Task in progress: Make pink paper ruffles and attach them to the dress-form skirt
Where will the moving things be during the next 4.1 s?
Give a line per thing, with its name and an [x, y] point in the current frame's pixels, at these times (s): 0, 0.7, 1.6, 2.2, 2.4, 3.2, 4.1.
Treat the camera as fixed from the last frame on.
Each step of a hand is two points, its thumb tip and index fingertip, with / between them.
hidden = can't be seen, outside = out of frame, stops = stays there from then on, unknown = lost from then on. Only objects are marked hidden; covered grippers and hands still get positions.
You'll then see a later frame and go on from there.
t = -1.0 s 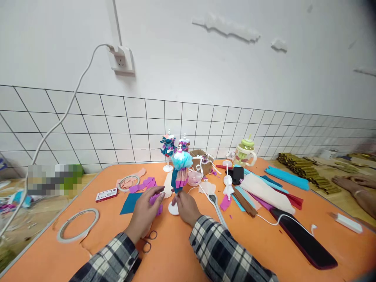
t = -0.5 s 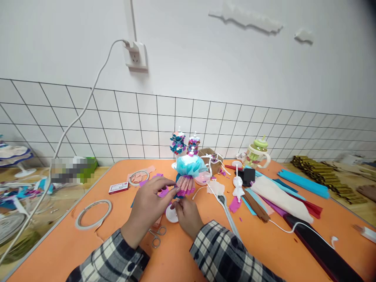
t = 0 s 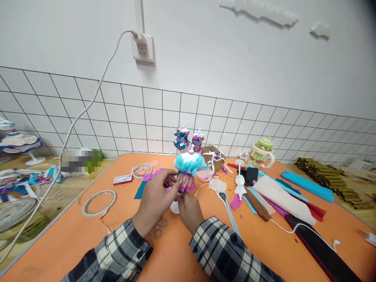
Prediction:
miniature dress form with blue and pink ruffled skirt: [187, 175] [187, 175] [194, 167] [195, 164] stops
small metal scissors: [159, 228] [159, 228] [159, 228] [159, 228] [159, 228] [159, 228] [184, 223]
pale pink paper piece: hidden hidden [158, 213] [158, 213] [158, 213] [158, 213] [173, 215]
left hand: [179, 181]/[178, 176] [178, 181]/[178, 175] [171, 186]/[171, 179] [158, 216]/[162, 208] [147, 209]/[154, 206] [158, 218]/[157, 221] [170, 212]/[174, 208]
right hand: [178, 196]/[175, 199] [182, 194]/[177, 196] [189, 184]/[188, 184] [192, 185]/[192, 179] [197, 193]/[192, 189] [176, 233]/[174, 236] [180, 224]/[178, 218]

